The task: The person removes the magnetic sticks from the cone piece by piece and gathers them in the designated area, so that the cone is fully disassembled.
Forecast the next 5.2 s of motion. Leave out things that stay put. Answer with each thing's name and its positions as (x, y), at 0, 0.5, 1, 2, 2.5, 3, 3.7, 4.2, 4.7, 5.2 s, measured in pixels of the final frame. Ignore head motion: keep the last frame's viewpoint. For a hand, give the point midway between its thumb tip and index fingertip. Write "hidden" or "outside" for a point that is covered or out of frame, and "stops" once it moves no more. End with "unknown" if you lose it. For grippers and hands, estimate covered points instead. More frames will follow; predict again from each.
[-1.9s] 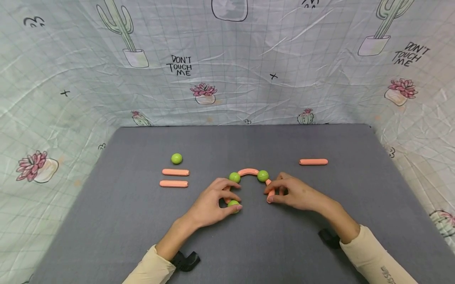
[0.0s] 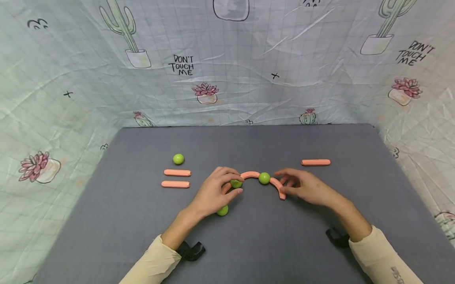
curved pink magnetic stick: (279, 186) (280, 186) (279, 187) (279, 188) (279, 188) (280, 188) (288, 183) (298, 180) (302, 182) (313, 180)
left hand: (241, 187) (255, 183) (258, 182) (265, 182) stops
right hand: (276, 184) (274, 185) (274, 183) (273, 186) (273, 186) (274, 186) (280, 179) (291, 183) (299, 180) (310, 179)

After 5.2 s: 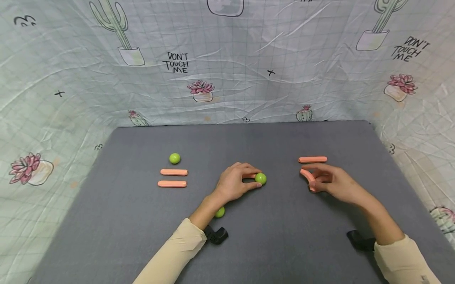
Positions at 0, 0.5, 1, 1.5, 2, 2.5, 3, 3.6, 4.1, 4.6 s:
curved pink magnetic stick: (310, 177) (322, 175) (333, 175) stops
left hand: (261, 180) (261, 179) (260, 179) (260, 179) (260, 179) (260, 179) (255, 178) (251, 178) stops
right hand: (307, 177) (320, 174) (330, 173) (336, 174) (334, 176) (335, 168) (318, 164) (291, 173) (280, 177) (271, 178)

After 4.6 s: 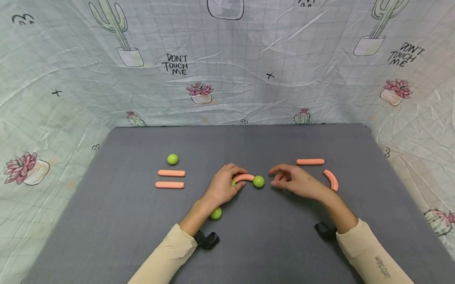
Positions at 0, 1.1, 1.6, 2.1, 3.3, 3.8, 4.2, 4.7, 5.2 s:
green magnetic ball: (259, 181) (258, 182) (258, 183) (260, 184) (254, 167) (248, 161) (243, 161) (235, 162) (228, 163)
left hand: (246, 179) (246, 178) (246, 179) (246, 179) (243, 183) (238, 185) (235, 187) (230, 188) (230, 188)
right hand: (270, 180) (257, 183) (255, 186) (256, 186) (252, 169) (246, 163) (241, 163) (233, 162) (226, 164)

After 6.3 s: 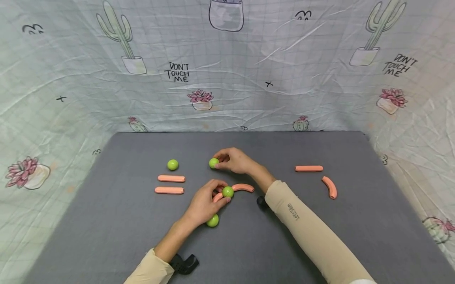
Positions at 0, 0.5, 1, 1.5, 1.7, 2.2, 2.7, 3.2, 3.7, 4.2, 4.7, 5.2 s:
curved pink magnetic stick: (243, 187) (243, 187) (243, 187) (243, 187) (243, 187) (243, 188) (244, 190) (248, 191) (249, 191) (251, 193) stops
right hand: (212, 163) (214, 163) (222, 165) (233, 175) (237, 179) (242, 186) (242, 194) (245, 194) stops

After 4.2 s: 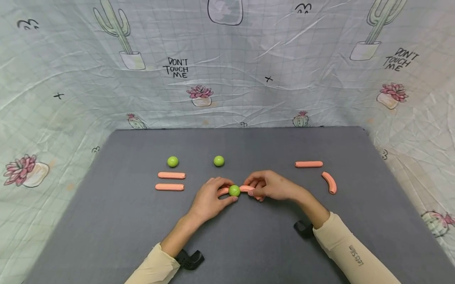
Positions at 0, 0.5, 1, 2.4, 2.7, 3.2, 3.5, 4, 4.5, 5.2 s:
curved pink magnetic stick: (251, 189) (252, 190) (253, 190) (272, 184) (278, 182) (291, 178) (298, 178) (304, 178) (311, 177) (319, 178)
right hand: (245, 191) (245, 191) (248, 190) (266, 187) (272, 185) (286, 182) (292, 180) (297, 179) (303, 180) (315, 180)

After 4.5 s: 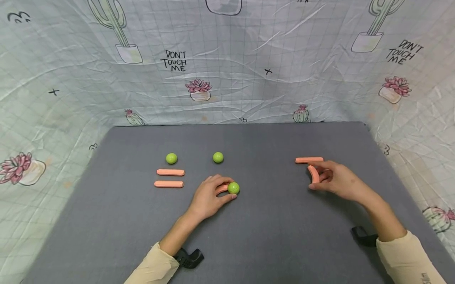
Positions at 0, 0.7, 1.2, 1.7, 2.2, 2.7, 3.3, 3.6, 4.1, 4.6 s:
curved pink magnetic stick: (314, 174) (322, 174) (322, 176) stops
left hand: (234, 191) (234, 190) (234, 190) (234, 190) (234, 189) (232, 189) (228, 191) (227, 191) (224, 191) (220, 190)
right hand: (305, 177) (317, 177) (315, 179) (315, 180) (317, 171) (298, 165) (281, 172) (270, 176) (255, 179) (245, 186)

